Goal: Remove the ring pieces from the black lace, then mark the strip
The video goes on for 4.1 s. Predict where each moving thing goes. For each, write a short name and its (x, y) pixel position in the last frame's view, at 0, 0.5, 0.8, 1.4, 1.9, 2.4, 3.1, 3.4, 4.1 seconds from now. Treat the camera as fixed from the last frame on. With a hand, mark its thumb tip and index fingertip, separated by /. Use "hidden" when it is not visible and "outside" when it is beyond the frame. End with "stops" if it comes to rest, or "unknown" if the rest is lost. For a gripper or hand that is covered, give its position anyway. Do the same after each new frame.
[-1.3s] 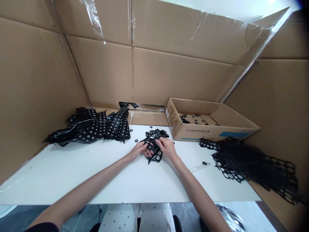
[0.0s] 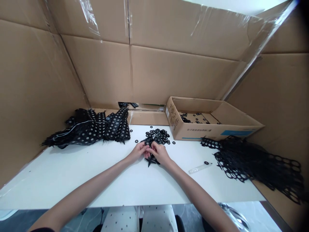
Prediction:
black lace piece with ring holes: (152, 154) (151, 155) (151, 156) (155, 150) (156, 151) (153, 156) (154, 151) (151, 145) (177, 120)
left hand: (150, 146)/(150, 149) (150, 146)/(149, 149) (149, 145)/(148, 147) (149, 145)/(147, 147) (151, 146)/(150, 151) (151, 148)/(149, 156) (146, 146)/(145, 151) (150, 129)/(147, 136) (211, 109)/(202, 117)
right hand: (148, 148)/(152, 151) (148, 147)/(151, 152) (149, 146)/(150, 151) (168, 135)/(166, 141) (162, 137)/(163, 141) (150, 146)/(152, 150) (164, 136)/(164, 142) (164, 135)/(163, 139) (178, 111)/(175, 107)

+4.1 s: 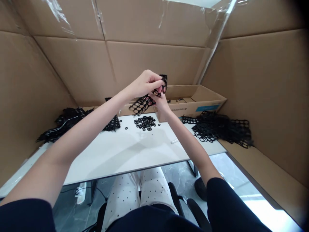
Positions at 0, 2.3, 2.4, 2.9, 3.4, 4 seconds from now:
right hand: (150, 92)/(150, 90) (152, 121)/(152, 116) (150, 120)/(150, 115) (139, 120)/(139, 121) (145, 123)/(149, 114) (140, 128)/(142, 116)

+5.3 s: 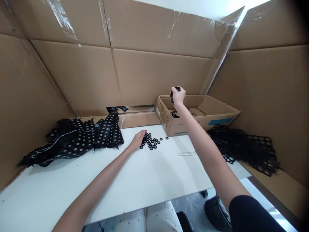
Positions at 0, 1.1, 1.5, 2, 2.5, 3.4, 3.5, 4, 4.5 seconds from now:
bunch of small black rings: (151, 142) (153, 142) (154, 142) (149, 141) (144, 142) (145, 143) (146, 142) (153, 142) (156, 141)
single small black ring: (197, 152) (197, 152) (198, 151) (161, 143) hidden hidden hidden hidden hidden
left hand: (144, 132)/(148, 132) (150, 138)/(151, 135) (150, 138)/(151, 135) (143, 131)/(147, 131) (137, 127)/(142, 129) (133, 134)/(137, 135) (131, 136)/(135, 136) (148, 148)/(145, 132) (162, 147)/(163, 141)
right hand: (169, 90)/(168, 92) (186, 111)/(180, 110) (200, 153)/(196, 153) (163, 144)/(160, 142) (141, 153)/(142, 133) (138, 138)/(140, 140) (138, 133)/(140, 137) (170, 96)/(172, 101) (174, 105)/(172, 106)

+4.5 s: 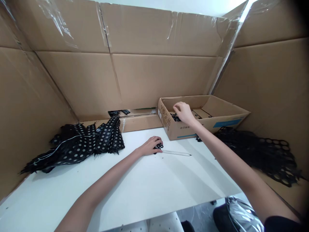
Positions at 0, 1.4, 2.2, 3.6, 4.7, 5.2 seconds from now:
bunch of small black rings: (157, 145) (158, 149) (145, 146) (156, 144) (144, 157) (161, 135)
left hand: (163, 152)/(164, 145) (189, 110)/(179, 116) (146, 115)/(149, 116) (159, 146)/(160, 144) (147, 160)/(146, 158) (169, 136)/(167, 136)
right hand: (175, 107)/(173, 109) (177, 153)/(174, 153) (140, 152)/(138, 143) (174, 106)/(176, 114) (189, 137)/(186, 138) (185, 141)/(183, 143)

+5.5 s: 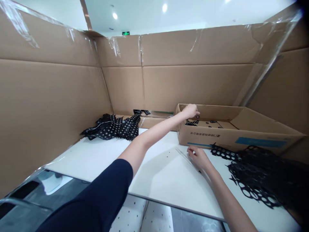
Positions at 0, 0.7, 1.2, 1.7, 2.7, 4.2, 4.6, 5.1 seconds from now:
white marking pen: (188, 160) (188, 160) (188, 160) (190, 160) (190, 153) (169, 144) (165, 144) (165, 145)
black perforated strip: hidden (125, 125) (126, 125) (123, 109) (165, 166) (170, 160) stops
bunch of small black rings: (176, 130) (192, 123) (192, 123) (192, 123) (192, 123) hidden hidden hidden
right hand: (189, 151)/(188, 154) (186, 153)/(189, 158) (186, 153)/(188, 157) (187, 156)/(189, 160) (192, 152)/(191, 154) (164, 137)/(161, 146) (157, 144)/(159, 146) (157, 146)/(158, 146)

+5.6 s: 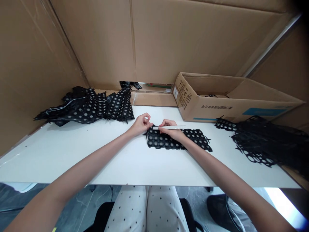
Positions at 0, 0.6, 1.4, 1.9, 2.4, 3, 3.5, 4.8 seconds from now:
white marking pen: (169, 128) (177, 123) (175, 124) (173, 124) (177, 124) (173, 125) (173, 122) (170, 125)
black perforated strip: (178, 139) (179, 140) (177, 139) (175, 138) (172, 137) (172, 136) (170, 138) (166, 138)
left hand: (154, 125)/(149, 121) (157, 128)/(156, 125) (154, 125)/(152, 121) (153, 124)/(150, 121) (151, 122)/(148, 120) (152, 120)/(148, 116) (154, 125)/(155, 123) (155, 125)/(153, 126)
right hand: (159, 128)/(162, 129) (169, 124)/(170, 126) (165, 123)/(164, 126) (164, 120)/(162, 124) (168, 122)/(167, 124) (164, 122)/(163, 126) (165, 123)/(163, 125) (163, 124)/(165, 128)

